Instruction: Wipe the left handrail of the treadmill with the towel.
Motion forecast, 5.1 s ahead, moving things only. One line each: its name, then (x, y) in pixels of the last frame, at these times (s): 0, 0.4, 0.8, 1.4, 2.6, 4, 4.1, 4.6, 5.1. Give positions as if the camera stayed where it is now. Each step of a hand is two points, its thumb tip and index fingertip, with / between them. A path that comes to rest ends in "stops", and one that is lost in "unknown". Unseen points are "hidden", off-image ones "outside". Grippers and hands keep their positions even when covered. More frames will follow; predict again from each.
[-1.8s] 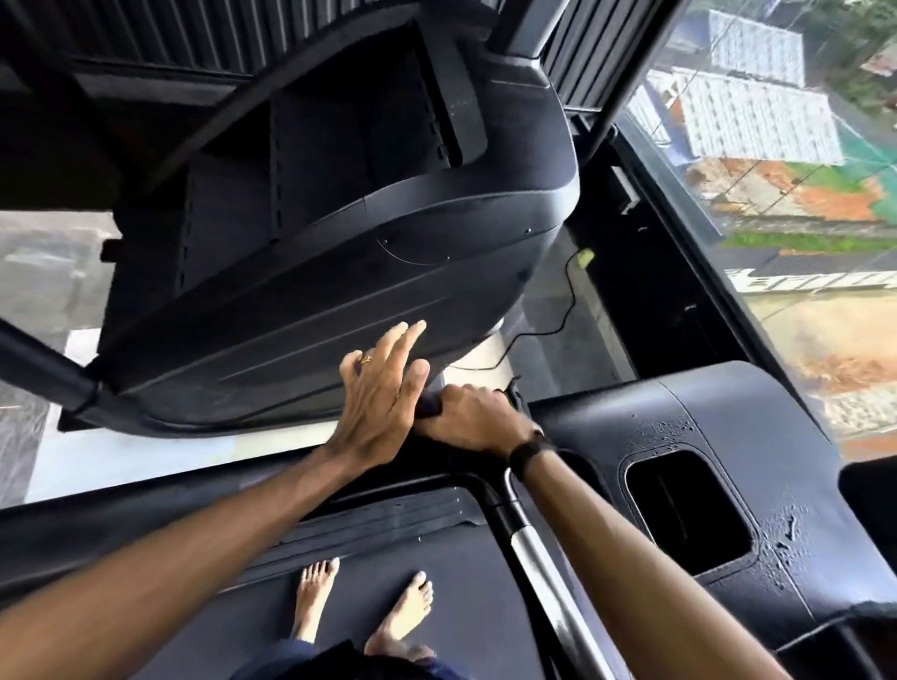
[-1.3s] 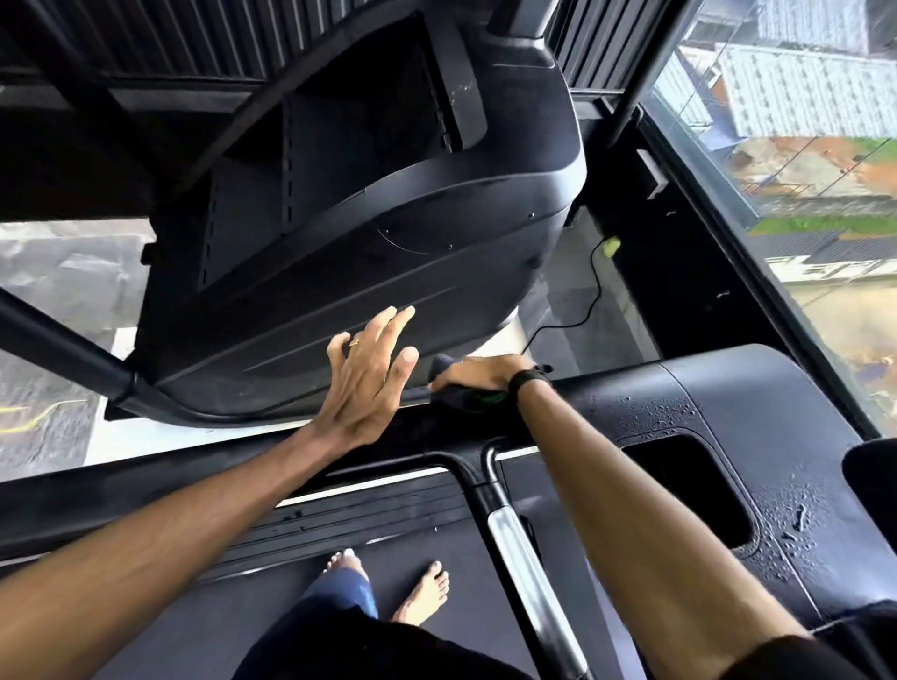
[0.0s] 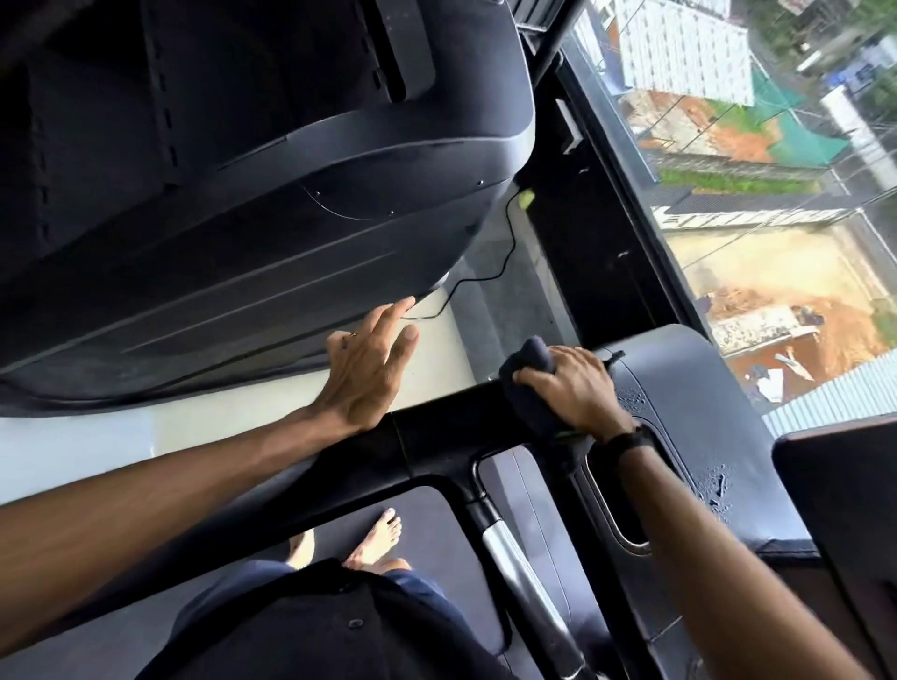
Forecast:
dark grey and green towel: (530, 388) (453, 408) (581, 391) (486, 428) (346, 433) (267, 458) (190, 488) (208, 505) outside
left hand: (412, 327)/(416, 299) (454, 328)/(454, 304) (471, 354)/(475, 328) (460, 344)/(462, 314) (280, 311)/(285, 315) outside outside outside outside
right hand: (514, 370)/(534, 376) (436, 407)/(450, 397) (569, 357)/(578, 360) (475, 407)/(478, 388) (278, 425)/(307, 425) (179, 449)/(220, 452) (96, 483)/(159, 468) (96, 486)/(185, 466) outside

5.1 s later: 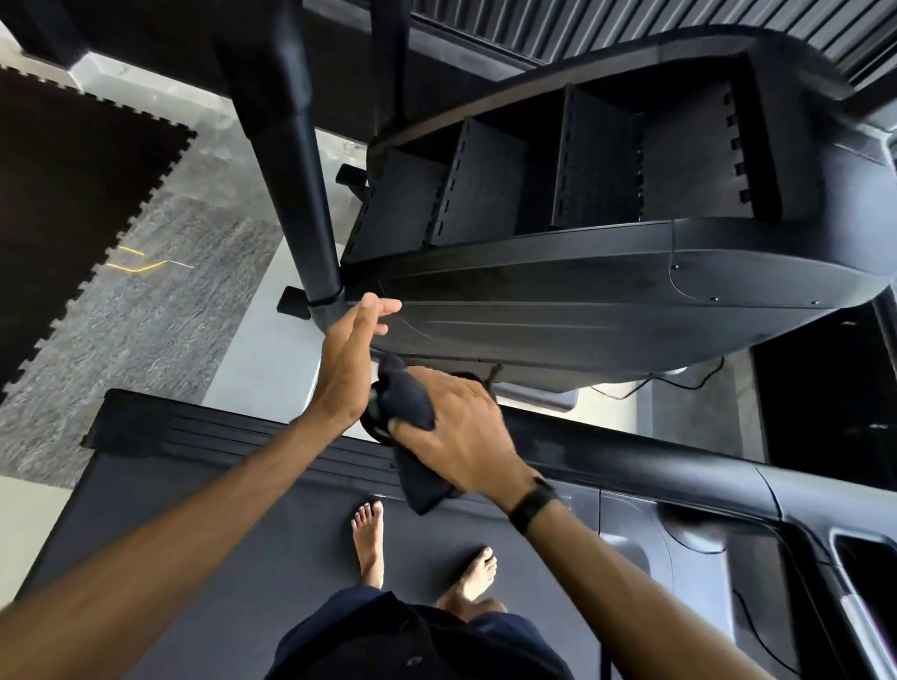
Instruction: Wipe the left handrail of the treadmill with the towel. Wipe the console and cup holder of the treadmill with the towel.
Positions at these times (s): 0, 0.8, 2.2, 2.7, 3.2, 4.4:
dark grey and green towel: (406, 428) (414, 437) (840, 528) (888, 524) (893, 472) outside
left hand: (368, 295)/(405, 304) (387, 280)/(420, 291) (826, 472)/(771, 473) outside/(872, 485) outside outside
right hand: (390, 419)/(398, 397) (384, 402)/(412, 400) (856, 501)/(838, 496) (875, 509)/(887, 489) outside/(879, 482) outside

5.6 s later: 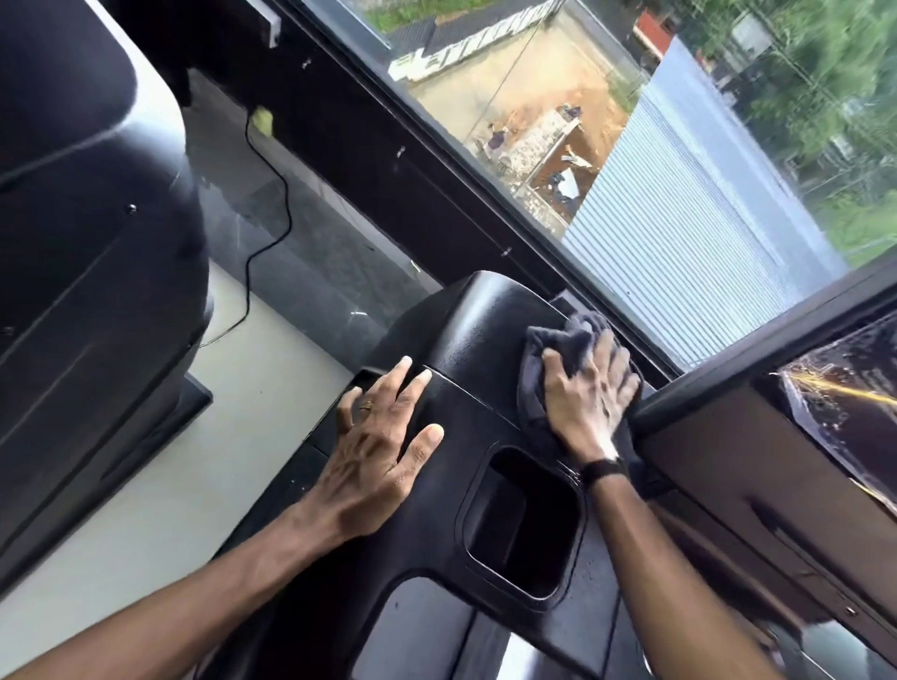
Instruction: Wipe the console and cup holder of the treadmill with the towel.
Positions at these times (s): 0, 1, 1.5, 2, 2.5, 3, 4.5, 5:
dark grey and green towel: (558, 367) (560, 552) (433, 557) (450, 574) (469, 564) (455, 584) (506, 608) (592, 621)
left hand: (434, 426)/(430, 370) (437, 429)/(435, 374) (419, 414)/(415, 356) (422, 421)/(415, 360) (426, 416)/(420, 358) (432, 423)/(424, 362) (484, 475)/(459, 388) (552, 570)/(529, 473)
right hand: (550, 348)/(591, 321) (545, 555)/(599, 485) (395, 557)/(483, 473) (446, 535)/(478, 534) (456, 509)/(447, 503) (455, 524)/(446, 541) (512, 583)/(506, 559) (525, 679)/(591, 550)

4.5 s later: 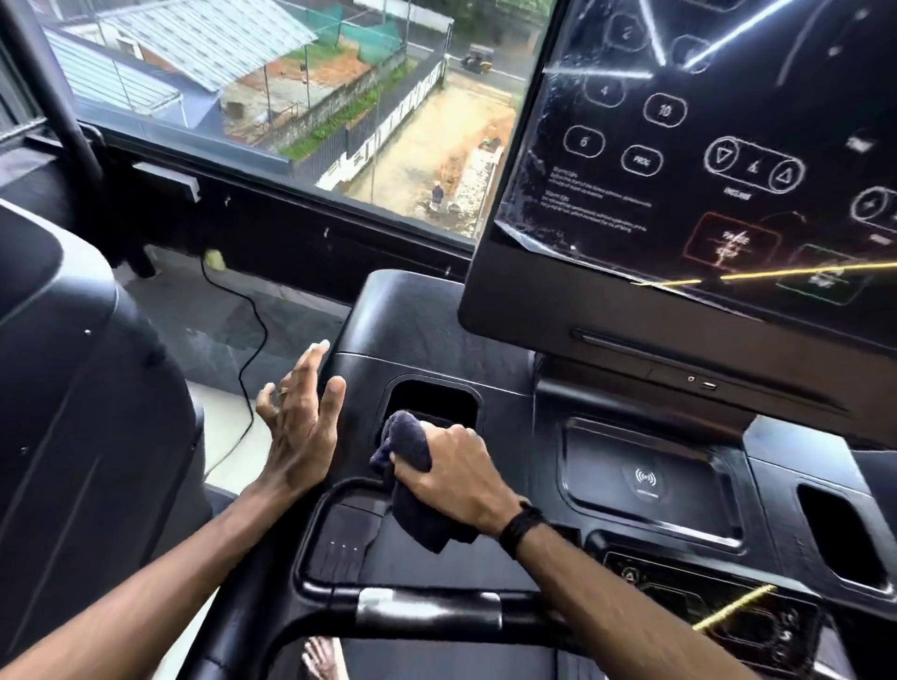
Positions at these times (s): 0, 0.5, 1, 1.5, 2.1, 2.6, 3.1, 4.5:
dark grey and green towel: (412, 480) (508, 477) (493, 428) (390, 333) (444, 363) (539, 422) (573, 432) (632, 502)
left hand: (335, 377)/(329, 342) (412, 424)/(393, 376) (390, 411)/(365, 368) (381, 399)/(331, 348) (425, 398)/(396, 348) (514, 422)/(496, 382) (564, 423)/(525, 376) (542, 427)/(521, 384)
right hand: (395, 450)/(413, 451) (458, 535)/(492, 427) (458, 414)/(492, 356) (359, 329)/(394, 284) (450, 411)/(450, 358) (567, 440)/(580, 423) (558, 452)/(540, 392) (588, 510)/(549, 460)

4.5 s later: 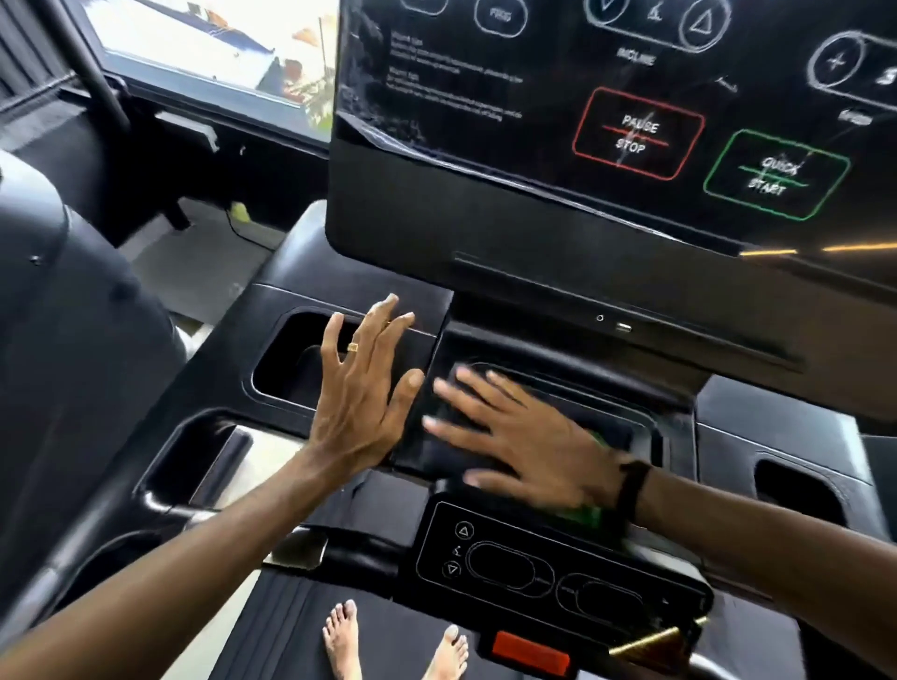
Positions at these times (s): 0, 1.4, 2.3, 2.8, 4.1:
dark grey and green towel: (519, 456) (585, 455) (472, 421) (604, 440) (526, 427)
left hand: (412, 362)/(405, 315) (432, 375)/(425, 334) (412, 363)/(414, 319) (430, 382)/(433, 343) (438, 390)/(439, 342)
right hand: (464, 459)/(433, 402) (565, 501)/(511, 454) (427, 442)/(398, 395) (558, 434)/(551, 375) (491, 438)/(488, 368)

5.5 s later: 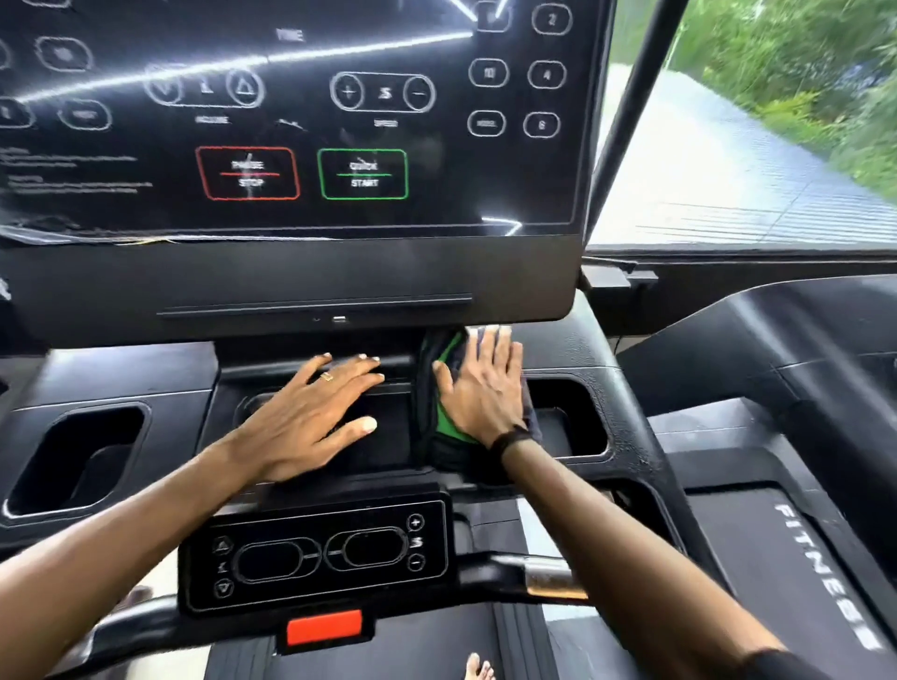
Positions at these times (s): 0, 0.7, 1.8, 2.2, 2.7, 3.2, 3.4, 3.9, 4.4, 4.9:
dark grey and green towel: (460, 404) (470, 406) (496, 400) (517, 335) (532, 325) (558, 343) (581, 331) (586, 352) (593, 413) (633, 466)
left hand: (375, 416)/(385, 370) (439, 416)/(443, 372) (523, 411)/(508, 367) (531, 433)/(518, 383) (538, 449)/(531, 396) (540, 451)/(540, 402) (538, 451)/(540, 402) (538, 449)/(540, 398) (537, 446)/(541, 392) (540, 429)/(534, 369)
right hand: (442, 369)/(480, 342) (437, 383)/(469, 346) (475, 371)/(477, 343) (510, 317)/(532, 282) (518, 311)/(536, 279) (550, 319)/(581, 300) (586, 312)/(593, 321) (589, 323)/(602, 334) (590, 378)/(628, 374) (638, 437)/(653, 429)

